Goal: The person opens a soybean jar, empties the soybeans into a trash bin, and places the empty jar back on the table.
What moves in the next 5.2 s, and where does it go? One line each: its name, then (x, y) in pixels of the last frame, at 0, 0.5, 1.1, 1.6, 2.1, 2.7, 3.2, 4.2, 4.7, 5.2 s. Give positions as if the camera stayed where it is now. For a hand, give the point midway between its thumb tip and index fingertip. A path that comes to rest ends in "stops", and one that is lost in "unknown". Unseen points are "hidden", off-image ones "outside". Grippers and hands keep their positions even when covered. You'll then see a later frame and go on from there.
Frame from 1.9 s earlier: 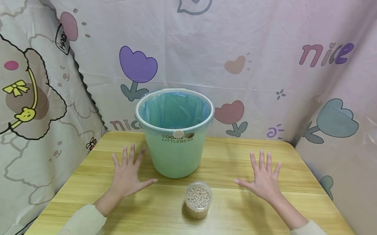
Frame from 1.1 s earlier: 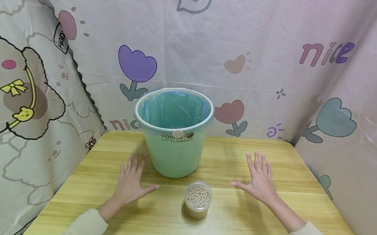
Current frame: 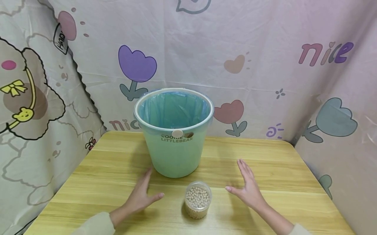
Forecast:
clear plastic jar: (198, 202) (198, 202) (198, 202) (198, 202) (198, 202) (197, 199) (197, 199) (195, 186) stops
round clear plastic lid: (198, 195) (198, 195) (198, 195) (198, 195) (198, 195) (198, 196) (199, 195) (197, 183) stops
dried yellow soybeans: (197, 198) (197, 198) (197, 198) (197, 198) (198, 198) (198, 197) (197, 197) (196, 185) stops
left hand: (153, 182) (161, 191) (173, 196) (182, 200) (189, 203) (195, 200) (197, 200) (193, 187) stops
right hand: (229, 175) (222, 180) (211, 190) (202, 195) (196, 196) (194, 198) (194, 198) (194, 182) stops

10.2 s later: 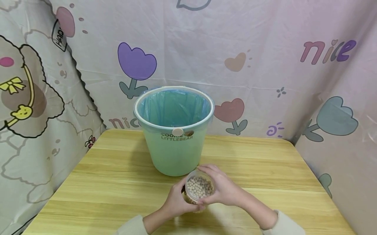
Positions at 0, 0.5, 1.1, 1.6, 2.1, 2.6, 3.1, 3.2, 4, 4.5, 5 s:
clear plastic jar: (197, 190) (197, 192) (196, 191) (197, 191) (194, 190) (188, 188) (180, 183) (179, 183) (163, 178) (151, 172) (142, 165)
round clear plastic lid: (200, 186) (201, 188) (199, 187) (200, 187) (201, 185) (209, 182) (216, 181) (218, 181) (219, 195) (217, 203) (216, 205)
dried yellow soybeans: (199, 188) (199, 190) (197, 189) (198, 189) (194, 188) (188, 186) (181, 181) (180, 181) (162, 175) (150, 169) (141, 162)
left hand: (197, 190) (197, 193) (196, 191) (196, 191) (193, 191) (187, 190) (177, 184) (176, 183) (158, 177) (145, 172) (136, 165)
right hand: (195, 186) (195, 189) (195, 187) (195, 188) (196, 187) (203, 184) (213, 183) (215, 185) (216, 198) (213, 206) (212, 209)

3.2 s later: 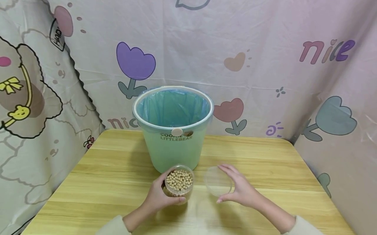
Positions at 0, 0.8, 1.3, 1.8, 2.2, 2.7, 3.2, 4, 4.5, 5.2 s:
clear plastic jar: (178, 183) (162, 178) (150, 172) (141, 165) (136, 160) (129, 151) (122, 141) (113, 127) (112, 115) (117, 109)
round clear plastic lid: (218, 181) (219, 195) (217, 203) stops
dried yellow soybeans: (179, 181) (162, 176) (149, 170) (140, 163) (135, 158) (128, 148) (121, 139) (112, 126) (112, 114) (117, 108)
left hand: (176, 184) (158, 178) (145, 172) (136, 166) (131, 160) (124, 151) (117, 142) (108, 124) (108, 118) (113, 106)
right hand: (215, 185) (216, 198) (213, 206) (211, 209) (212, 209) (214, 196) (218, 175) (217, 139) (211, 115) (200, 104)

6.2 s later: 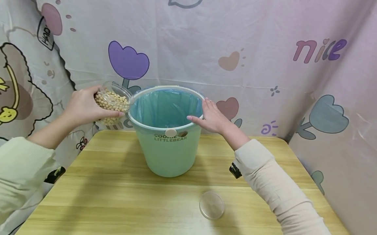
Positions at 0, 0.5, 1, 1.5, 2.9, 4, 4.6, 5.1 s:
clear plastic jar: (112, 104) (115, 102) (118, 101) (122, 101) (129, 100) (135, 100) (138, 100) (141, 100)
dried yellow soybeans: (112, 104) (116, 102) (120, 102) (123, 102) (132, 102) (138, 104) (142, 105) (143, 107)
left hand: (109, 101) (109, 105) (112, 104) (115, 100) (121, 101) (128, 98) (131, 98) (134, 100)

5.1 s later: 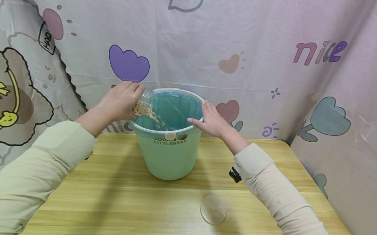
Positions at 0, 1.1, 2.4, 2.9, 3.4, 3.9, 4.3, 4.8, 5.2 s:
clear plastic jar: (141, 103) (151, 106) (152, 105) (140, 95) (134, 92) (135, 107) (149, 130) (161, 160) (168, 171)
dried yellow soybeans: (143, 110) (153, 121) hidden hidden hidden hidden hidden hidden hidden
left hand: (134, 103) (148, 94) (150, 95) (132, 94) (130, 93) (134, 105) (146, 130) (158, 161) (165, 173)

